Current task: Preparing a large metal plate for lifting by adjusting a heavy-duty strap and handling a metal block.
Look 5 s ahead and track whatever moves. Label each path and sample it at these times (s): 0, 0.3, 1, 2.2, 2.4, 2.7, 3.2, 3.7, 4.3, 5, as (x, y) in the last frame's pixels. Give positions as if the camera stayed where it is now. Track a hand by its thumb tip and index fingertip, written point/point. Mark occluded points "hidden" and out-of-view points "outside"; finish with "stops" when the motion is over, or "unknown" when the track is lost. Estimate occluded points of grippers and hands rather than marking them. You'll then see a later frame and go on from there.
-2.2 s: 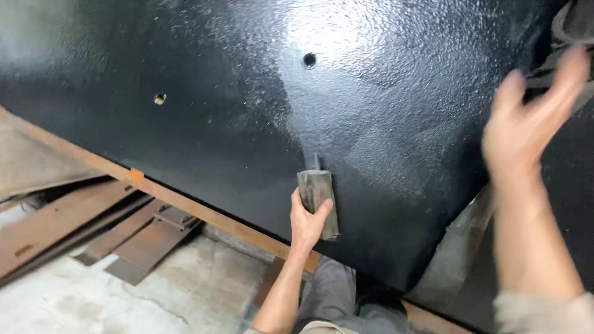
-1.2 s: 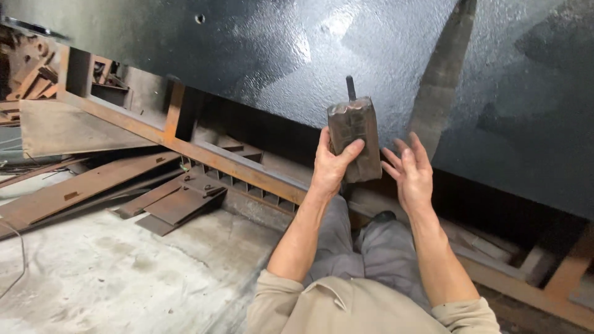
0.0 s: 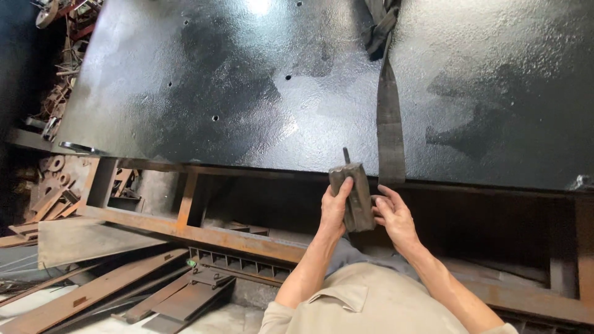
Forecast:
plastic-wrapped block-shaped remote with antenna: (353, 197) (361, 202) (352, 214) (378, 161) (379, 154) (380, 142) (361, 150) (356, 152) (327, 220) (346, 190)
dark heavy-duty lifting strap: (389, 107) (389, 107) (389, 107) (385, 95) (385, 90) (389, 110) (388, 119) (393, 119) (392, 112) (400, 109)
left hand: (348, 181)/(350, 179) (353, 182)/(359, 180) (342, 195)/(349, 196) (378, 149)/(382, 152) (380, 141)/(383, 144) (379, 131)/(383, 132) (356, 141)/(361, 136) (355, 139)/(357, 138) (323, 210)/(325, 207) (339, 172)/(341, 166)
right hand: (380, 201)/(380, 188) (386, 203)/(384, 193) (395, 205)/(393, 198) (402, 162)/(393, 156) (404, 149)/(394, 143) (405, 150)/(395, 145) (411, 159)/(404, 151) (415, 182)/(403, 178) (397, 177)/(395, 186) (389, 176)/(392, 176)

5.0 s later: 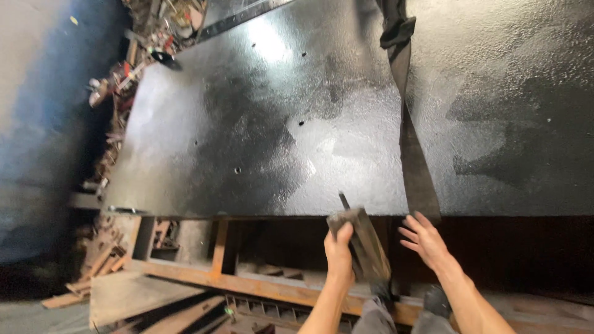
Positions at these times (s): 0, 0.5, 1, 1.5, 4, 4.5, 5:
plastic-wrapped block-shaped remote with antenna: (360, 245) (370, 219) (373, 235) (368, 241) (403, 268) (404, 269) (416, 266)
left hand: (348, 226)/(351, 218) (362, 207)/(363, 197) (358, 225)/(365, 215) (351, 232)/(359, 222) (391, 245)/(399, 242) (397, 248)/(405, 245) (403, 244)/(406, 237)
right hand: (412, 218)/(416, 215) (379, 246)/(392, 209) (370, 253)/(386, 222) (367, 258)/(380, 228) unknown

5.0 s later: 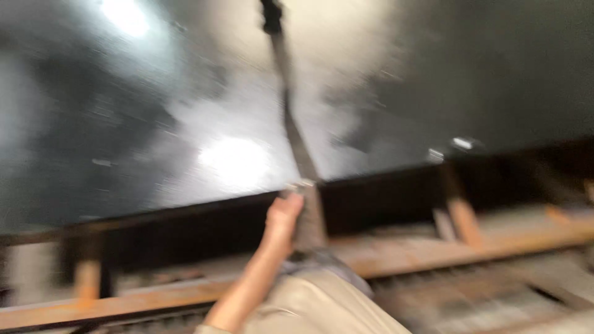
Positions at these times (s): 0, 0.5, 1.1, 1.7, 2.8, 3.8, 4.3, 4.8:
plastic-wrapped block-shaped remote with antenna: (306, 215) (296, 198) (311, 185) (308, 186) (286, 205) (284, 207) (279, 214) (291, 218)
left hand: (295, 198)/(297, 194) (289, 182)/(291, 175) (312, 190)/(303, 167) (307, 195)/(298, 167) (294, 213)/(278, 187) (291, 213)/(277, 189) (275, 203)/(274, 192) (285, 200)/(287, 197)

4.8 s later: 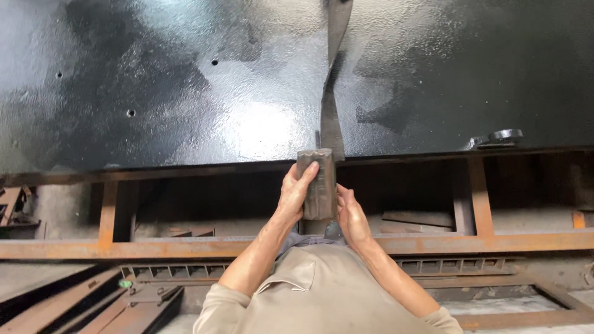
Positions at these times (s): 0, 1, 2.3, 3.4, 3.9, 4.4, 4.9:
plastic-wrapped block-shaped remote with antenna: (317, 184) (314, 203) (316, 214) (311, 219) (312, 220) (321, 195) (329, 188)
left hand: (314, 165)/(315, 163) (310, 180)/(313, 179) (313, 191)/(314, 191) (308, 197)/(310, 197) (308, 197)/(311, 197) (316, 176)/(317, 173) (324, 180)/(322, 171)
right hand: (351, 191)/(329, 183) (355, 193)/(337, 190) (357, 194)/(337, 191) (358, 198)/(341, 194) (358, 196)/(341, 193) (362, 194)/(343, 191) (361, 192)/(339, 188)

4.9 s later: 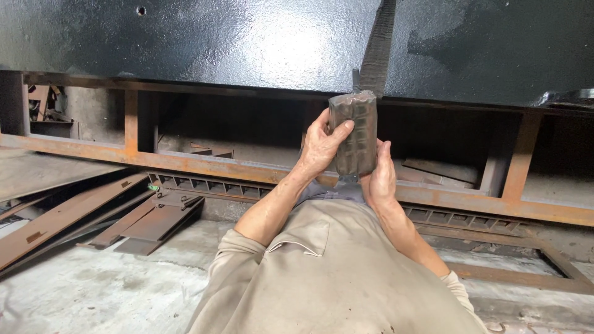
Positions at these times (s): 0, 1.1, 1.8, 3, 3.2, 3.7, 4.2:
plastic-wrapped block-shaped remote with antenna: (355, 134) (334, 149) (337, 156) (338, 146) (337, 145) (334, 149) (333, 150)
left hand: (351, 124)/(350, 112) (338, 125)/(336, 121) (340, 131)/(339, 128) (342, 120)/(339, 119) (341, 120)/(337, 119) (337, 123)/(335, 123) (336, 125)/(333, 124)
right hand: (391, 144)/(366, 134) (383, 147)/(358, 137) (390, 151)/(367, 140) (361, 151)/(368, 132) (360, 152)/(367, 133) (362, 154)/(369, 136) (363, 156)/(367, 137)

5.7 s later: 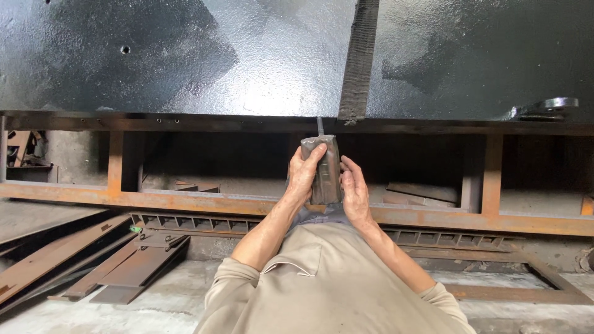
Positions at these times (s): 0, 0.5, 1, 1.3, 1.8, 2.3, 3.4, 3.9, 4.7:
plastic-wrapped block-shaped remote with antenna: (322, 170) (318, 170) (318, 170) (317, 170) (315, 171) (313, 171) (302, 176) (302, 158) (312, 135)
dark heavy-duty lifting strap: (359, 58) (359, 58) (359, 58) (359, 58) (359, 58) (359, 58) (359, 58) (387, 16) (386, 17)
left hand: (322, 147)/(320, 145) (319, 147)/(317, 145) (315, 146)/(316, 144) (315, 146)/(315, 144) (314, 147)/(314, 146) (313, 148)/(313, 147) (303, 153)/(301, 154) (301, 137)/(299, 138) (317, 124)/(309, 118)
right hand: (346, 173)/(344, 158) (342, 174)/(341, 159) (340, 173)/(338, 158) (340, 172)/(338, 158) (342, 170)/(339, 156) (364, 162)/(360, 149) (400, 57)/(423, 46) (406, 48)/(406, 50) (398, 65)/(398, 69)

